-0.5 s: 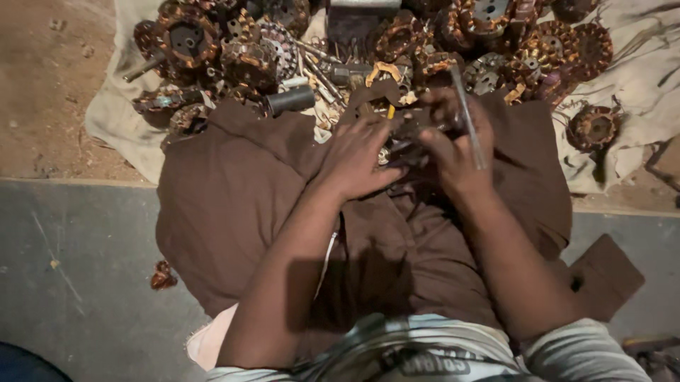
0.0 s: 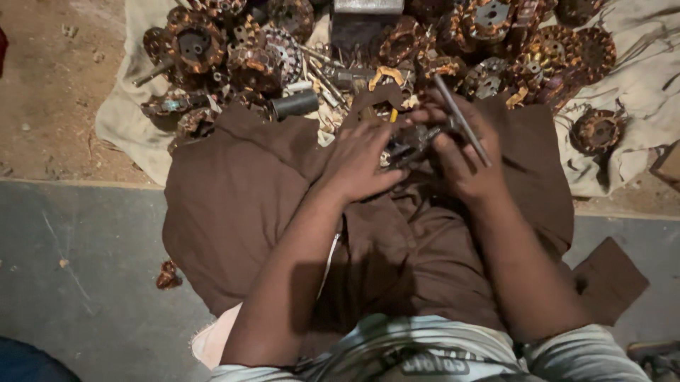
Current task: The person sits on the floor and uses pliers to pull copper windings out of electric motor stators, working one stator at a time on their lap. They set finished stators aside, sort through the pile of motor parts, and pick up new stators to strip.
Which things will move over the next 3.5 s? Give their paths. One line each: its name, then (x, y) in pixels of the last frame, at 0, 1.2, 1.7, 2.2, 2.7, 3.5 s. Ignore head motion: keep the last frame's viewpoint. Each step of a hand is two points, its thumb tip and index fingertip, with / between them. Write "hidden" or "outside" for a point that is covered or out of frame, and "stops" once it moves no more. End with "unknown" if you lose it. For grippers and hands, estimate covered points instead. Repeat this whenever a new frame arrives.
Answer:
right hand: (436, 147)/(440, 112) (425, 143)/(421, 121) (425, 129)/(440, 122) (427, 141)/(423, 125) (457, 139)/(475, 90) (452, 95)/(459, 50)

